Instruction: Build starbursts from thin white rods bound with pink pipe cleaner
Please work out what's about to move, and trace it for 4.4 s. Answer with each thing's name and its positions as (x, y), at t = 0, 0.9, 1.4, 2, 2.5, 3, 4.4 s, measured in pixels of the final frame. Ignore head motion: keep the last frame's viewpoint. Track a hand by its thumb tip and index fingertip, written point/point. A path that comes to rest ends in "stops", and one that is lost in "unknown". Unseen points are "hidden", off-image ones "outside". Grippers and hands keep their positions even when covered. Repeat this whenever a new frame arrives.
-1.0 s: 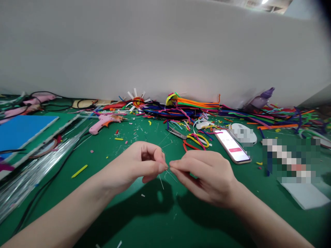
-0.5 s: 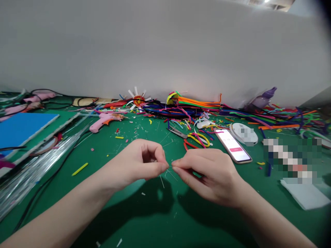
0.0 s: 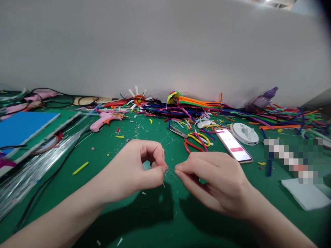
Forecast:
starburst of thin white rods: (165, 169) (161, 162) stops
single thin white rod: (173, 169) (190, 147) (198, 129) (186, 135) (178, 140) (172, 152) (172, 151)
left hand: (161, 172)/(158, 175) (165, 135)/(163, 141) unknown
right hand: (182, 175)/(180, 178) (198, 153)/(196, 157) (207, 134)/(204, 136) (192, 135)/(185, 128) (184, 143)/(180, 144) (176, 155)/(173, 155) (177, 154)/(176, 157)

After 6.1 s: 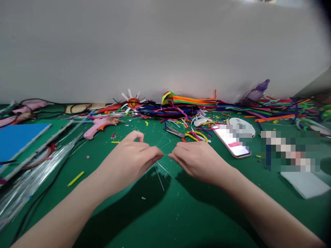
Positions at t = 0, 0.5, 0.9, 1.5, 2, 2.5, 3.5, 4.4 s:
starburst of thin white rods: (157, 165) (157, 165) (157, 165) (157, 165) (154, 161) (152, 147) (167, 125) hidden
single thin white rod: (167, 155) (172, 151) (192, 127) (180, 137) (192, 122) (196, 119) (197, 118) (127, 135)
right hand: (171, 157)/(178, 160) (179, 150)/(185, 155) (195, 130)/(190, 126) (186, 138)/(183, 140) (198, 126)/(195, 125) (203, 123)/(199, 122) (204, 124)/(199, 123) (136, 149)/(136, 150)

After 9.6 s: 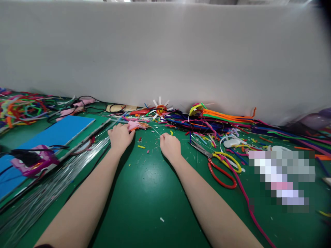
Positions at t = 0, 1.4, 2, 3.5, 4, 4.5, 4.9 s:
starburst of thin white rods: hidden hidden hidden (184, 143) (198, 143) (200, 143) (204, 140)
single thin white rod: (156, 132) (156, 131) (156, 132) (228, 138) (257, 149) (263, 142) (272, 144)
left hand: (134, 130)/(130, 126) (134, 130)/(130, 127) (134, 130)/(130, 126) (171, 138)/(169, 142) (196, 143)/(191, 144) (196, 139)/(195, 141) (195, 139)/(192, 140)
right hand: (162, 136)/(162, 139) (163, 136)/(162, 138) (163, 135)/(163, 138) (240, 148)/(229, 148) (265, 161)/(254, 160) (271, 159)/(260, 159) (277, 159)/(268, 160)

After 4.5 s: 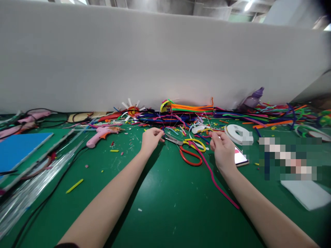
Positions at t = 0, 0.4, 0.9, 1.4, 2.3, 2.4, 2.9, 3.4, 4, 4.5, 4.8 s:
starburst of thin white rods: (168, 134) (165, 130) (168, 138) (159, 145) (168, 178) (166, 177) (157, 169) (169, 169) (163, 162) (175, 164) (175, 164)
single thin white rod: (208, 122) (213, 122) (208, 123) (201, 133) (195, 137) (195, 137) (183, 143) (166, 149) (161, 148) (177, 165) (176, 166)
left hand: (164, 131)/(164, 134) (157, 130)/(157, 132) (155, 149)/(156, 146) (145, 164)/(142, 166) (145, 175)/(149, 174) (139, 168)/(143, 167) (157, 161)/(161, 159) (173, 159)/(176, 165) (168, 153)/(171, 156) (177, 163)/(181, 168) (176, 162)/(180, 167)
right hand: (214, 133)/(209, 136) (217, 132)/(214, 135) (213, 133)/(209, 135) (204, 137)/(201, 139) (201, 140)/(198, 143) (201, 140)/(198, 143) (192, 151)/(188, 154) (179, 171)/(175, 174) (179, 170)/(173, 165) (178, 169)/(180, 166) (177, 169)/(179, 166)

